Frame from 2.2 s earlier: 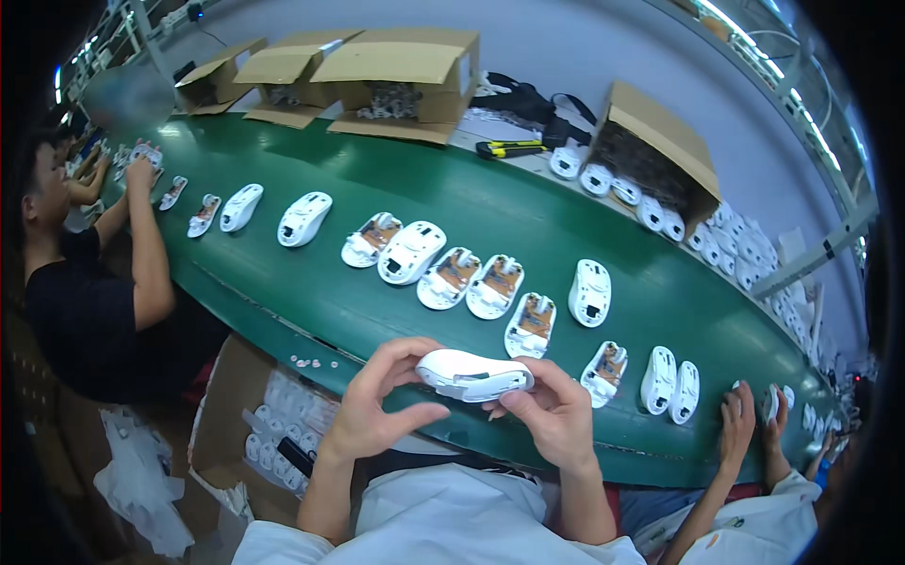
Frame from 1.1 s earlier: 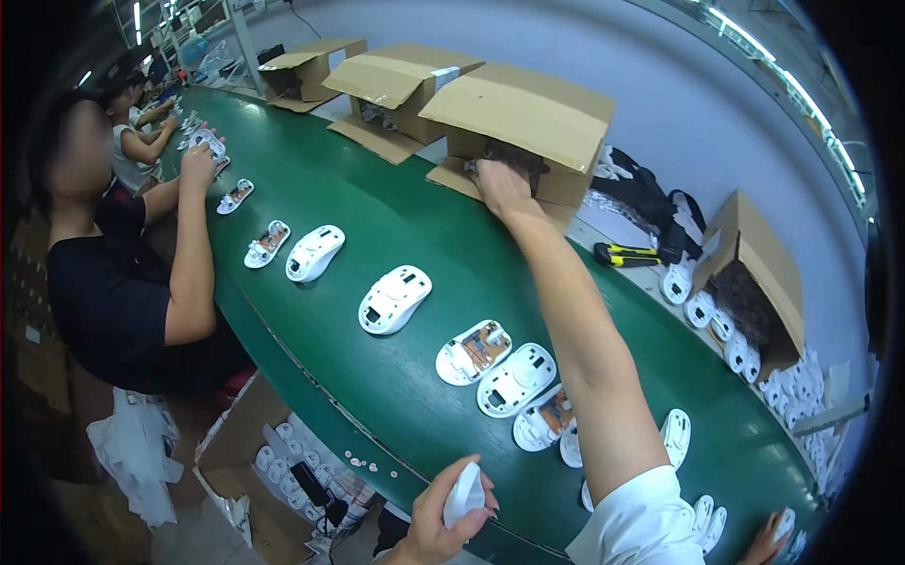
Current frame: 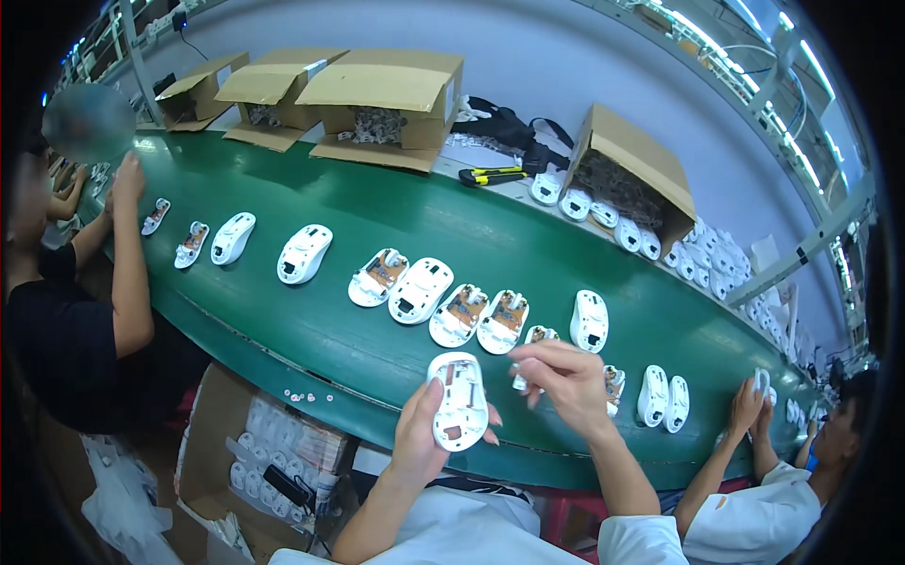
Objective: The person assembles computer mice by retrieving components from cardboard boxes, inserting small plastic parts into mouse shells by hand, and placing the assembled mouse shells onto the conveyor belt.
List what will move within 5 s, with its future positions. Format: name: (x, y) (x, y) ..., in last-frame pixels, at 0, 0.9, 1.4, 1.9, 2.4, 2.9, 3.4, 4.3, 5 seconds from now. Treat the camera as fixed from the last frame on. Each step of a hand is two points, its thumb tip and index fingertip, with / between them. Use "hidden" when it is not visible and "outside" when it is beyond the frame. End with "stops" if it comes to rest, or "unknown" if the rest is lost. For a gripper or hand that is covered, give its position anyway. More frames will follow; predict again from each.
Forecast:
white mouse shell: (458, 401) (510, 381) (506, 385) (485, 383) (478, 390) (469, 387) (470, 388) (458, 381) (399, 349)
small white plastic button piece: (520, 380) (506, 373) (504, 376) (480, 379) (469, 382) (459, 380) (460, 380) (450, 372) hidden
left hand: (437, 376)/(472, 366) (484, 367)/(511, 365) (503, 388)/(508, 368) (476, 382)/(482, 362) (468, 385)/(479, 364) (458, 384)/(467, 362) (458, 383)/(466, 364) (443, 380)/(456, 357) (406, 354)/(401, 329)
right hand: (523, 368)/(511, 352) (519, 377)/(525, 372) (512, 377)/(520, 377) (513, 371)/(521, 365) (480, 377)/(486, 376) (470, 379)/(475, 375) (470, 380)/(474, 374) (460, 374)/(463, 366) (428, 222)/(435, 223)

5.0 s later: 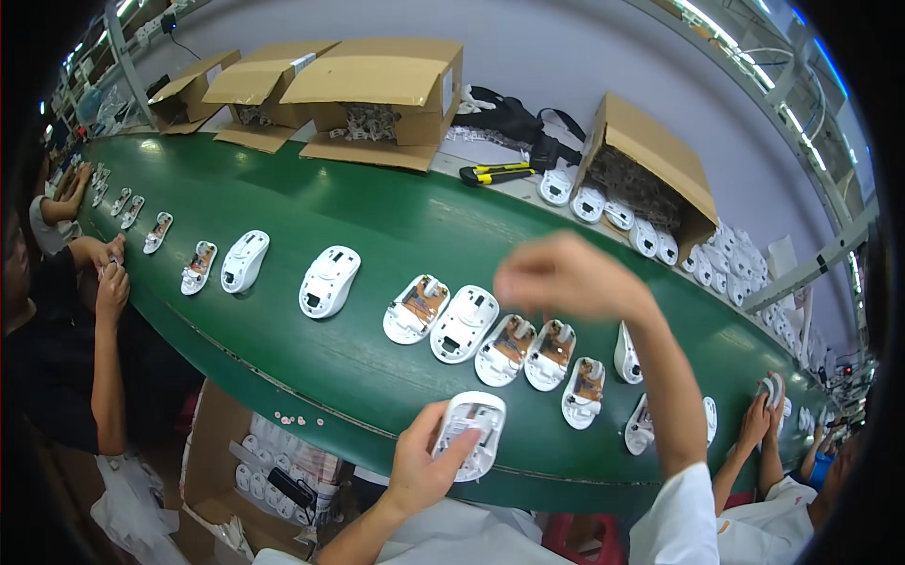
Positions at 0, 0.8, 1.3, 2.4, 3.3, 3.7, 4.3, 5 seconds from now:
white mouse shell: (470, 435) (421, 429) (473, 487) (543, 438) (519, 429) (505, 425) stops
small white plastic insert: hidden hidden (593, 416) (557, 430) (536, 430) (523, 427) hidden hidden
left hand: (478, 441)/(469, 411) (424, 434)/(408, 407) (480, 514)/(475, 456) (553, 443)/(543, 417) (530, 430)/(521, 410) (517, 422)/(511, 409) (508, 435)/(504, 400) (501, 453)/(502, 400)
right hand: (505, 295)/(509, 291) (484, 134)/(479, 121) (605, 415)/(592, 391) (562, 439)/(568, 434) (540, 431)/(532, 424) (527, 430)/(513, 427) (514, 438)/(509, 429) (511, 440)/(512, 421)

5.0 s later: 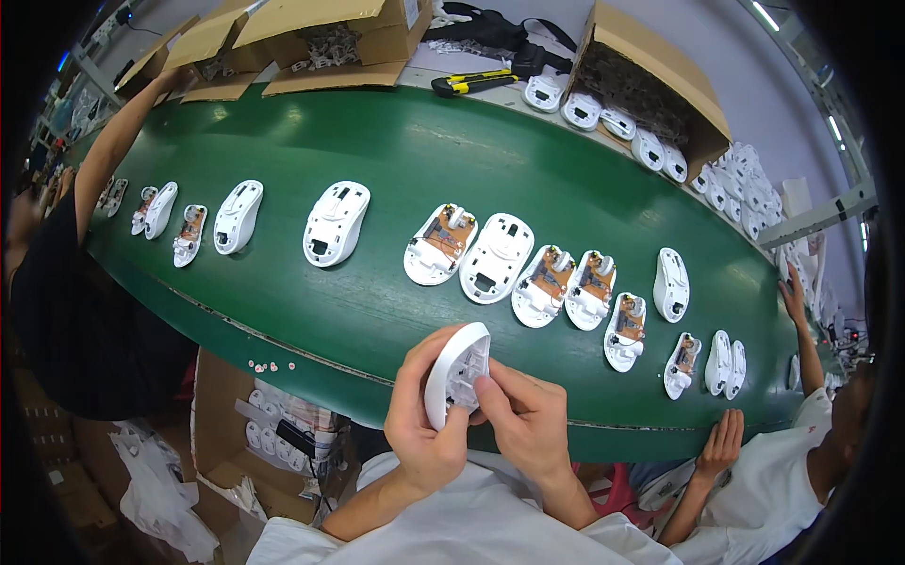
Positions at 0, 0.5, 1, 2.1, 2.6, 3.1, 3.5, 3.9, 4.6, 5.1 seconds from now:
white mouse shell: (457, 374) (530, 362) (461, 367) (401, 361) (396, 353) (395, 339) (383, 332) (383, 343) (371, 352) (359, 348)
white plastic strip: hidden hidden hidden (448, 354) (415, 340) (406, 342) (393, 318) (397, 331) (371, 336) (356, 334)
left hand: (463, 410)/(454, 342) (530, 392)/(519, 313) (488, 384)/(475, 325) (366, 352)/(407, 319) (370, 347)/(399, 314) (372, 339)/(390, 305) (373, 338)/(387, 302) (387, 367)/(395, 316) (385, 388)/(383, 325) (375, 392)/(372, 326)
right hand: (478, 391)/(479, 366) (553, 376)/(541, 357) (601, 299)/(591, 296) (445, 360)/(445, 314) (421, 338)/(421, 317) (402, 370)/(423, 348) (388, 358)/(392, 340) (403, 349)/(397, 325) (390, 327)/(383, 316) (377, 326)/(369, 312)

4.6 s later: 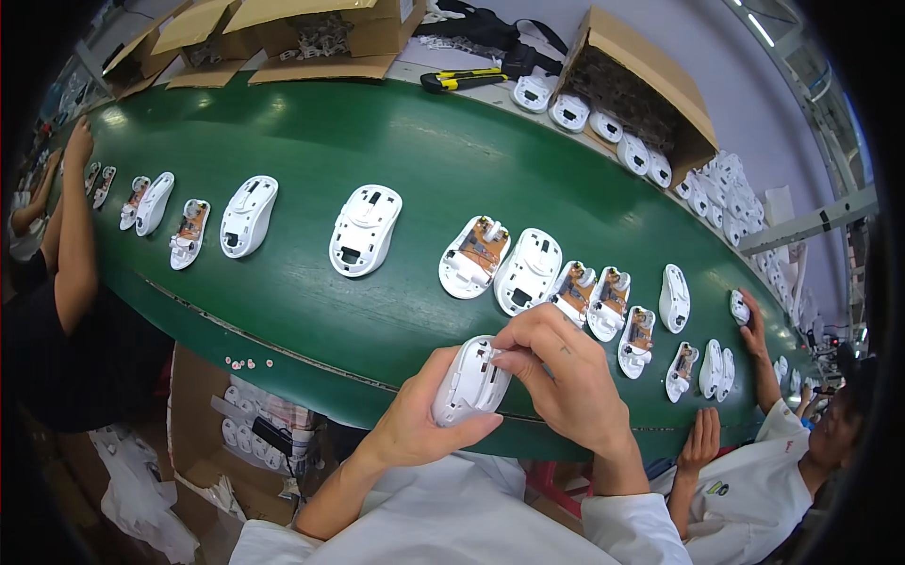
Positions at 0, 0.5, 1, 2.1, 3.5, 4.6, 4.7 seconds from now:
white mouse shell: (471, 381) (457, 378) (442, 379) (406, 369) (392, 359) (387, 395) (380, 402)
white plastic strip: (489, 370) (469, 368) (453, 370) (416, 356) (402, 346) hidden hidden
left hand: (490, 418)/(482, 353) (478, 422)/(468, 354) (451, 413)/(448, 362) (419, 396)/(408, 358) (401, 394)/(397, 344) (333, 367)/(385, 360) (316, 365)/(375, 360)
right hand: (508, 361)/(505, 350) (491, 359)/(487, 346) (469, 363)/(463, 340) (419, 333)/(401, 340) (409, 324)/(393, 322) (392, 420)/(408, 370) (383, 432)/(398, 378)

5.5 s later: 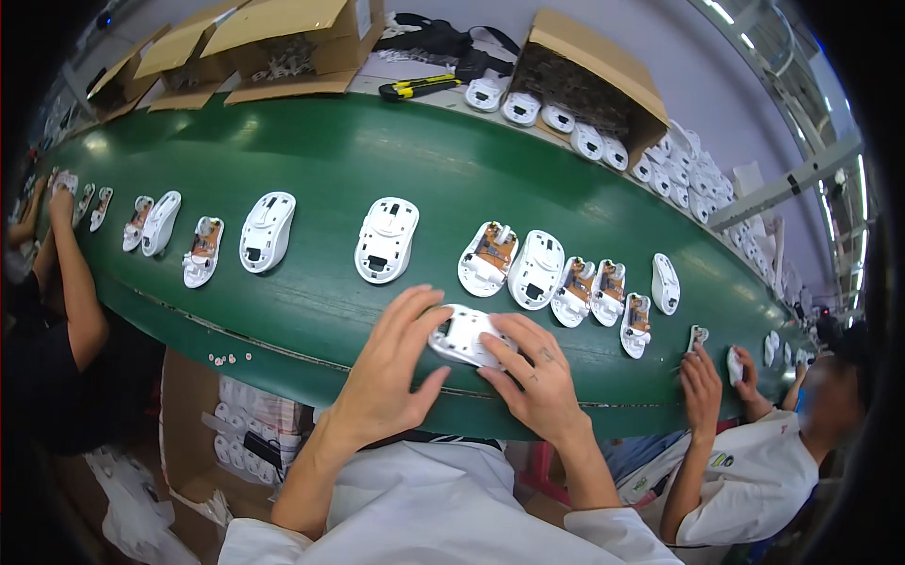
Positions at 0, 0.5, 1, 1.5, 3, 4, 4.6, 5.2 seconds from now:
white mouse shell: (471, 336) (445, 310) (467, 224) (643, 302) stops
white mouse shell: hidden hidden hidden hidden hidden (665, 396) (658, 411) (663, 442)
left hand: (429, 351)/(438, 319) (484, 319)/(466, 276) (520, 231)/(501, 222) (212, 297)/(217, 308) (354, 408)/(360, 400) (660, 415)/(651, 375) (651, 428)/(666, 379) (656, 455)/(662, 423)
right hand: (482, 371)/(496, 323) (550, 354)/(558, 345) (556, 336)/(560, 332) (472, 348)/(475, 341) (545, 439)/(528, 425) (665, 420)/(661, 389) (674, 391)/(662, 382) (689, 406)/(683, 398)

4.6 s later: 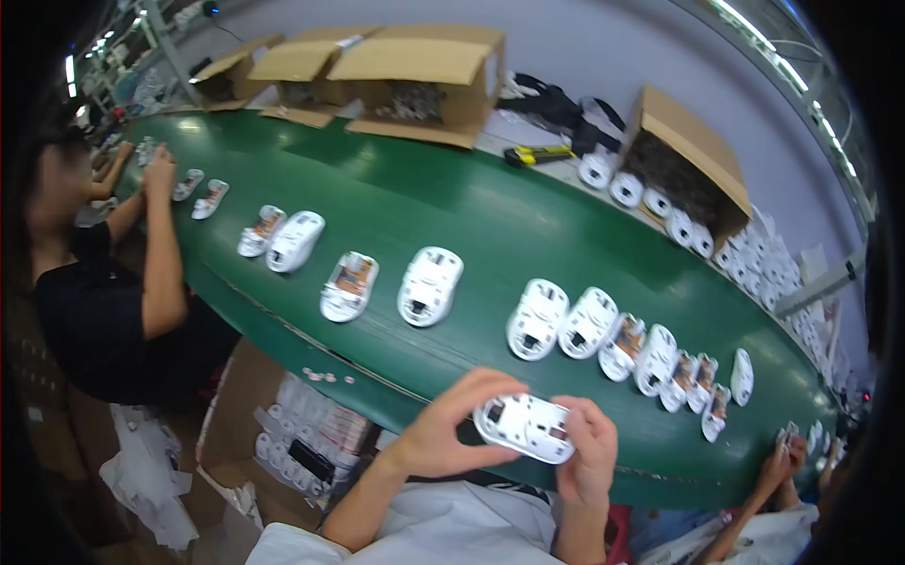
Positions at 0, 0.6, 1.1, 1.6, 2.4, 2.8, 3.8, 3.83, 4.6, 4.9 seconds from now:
white mouse shell: (526, 427) (493, 454) (423, 387) (425, 380) (450, 370) (466, 378) (457, 370) (455, 371) (454, 383) (454, 380)
small white plastic button piece: hidden hidden hidden hidden (480, 364) (478, 390) (458, 360) (456, 360) (445, 372) (447, 368)
left hand: (510, 446)/(526, 376) (495, 479)/(532, 446) (424, 384)/(451, 369) (419, 387)/(456, 354) (446, 410)/(452, 335) (463, 409)/(469, 340) (454, 383)/(460, 335) (453, 381)/(459, 335) (450, 378)/(465, 355) (448, 377)/(463, 354)
right hand: (564, 412)/(551, 397) (517, 401)/(509, 387) (443, 124)/(442, 125) (392, 88)/(396, 74) (485, 366)/(483, 340) (490, 393)/(492, 381) (466, 368)/(470, 366) (466, 370)/(470, 367) (462, 373)/(466, 357) (462, 373)/(463, 359)

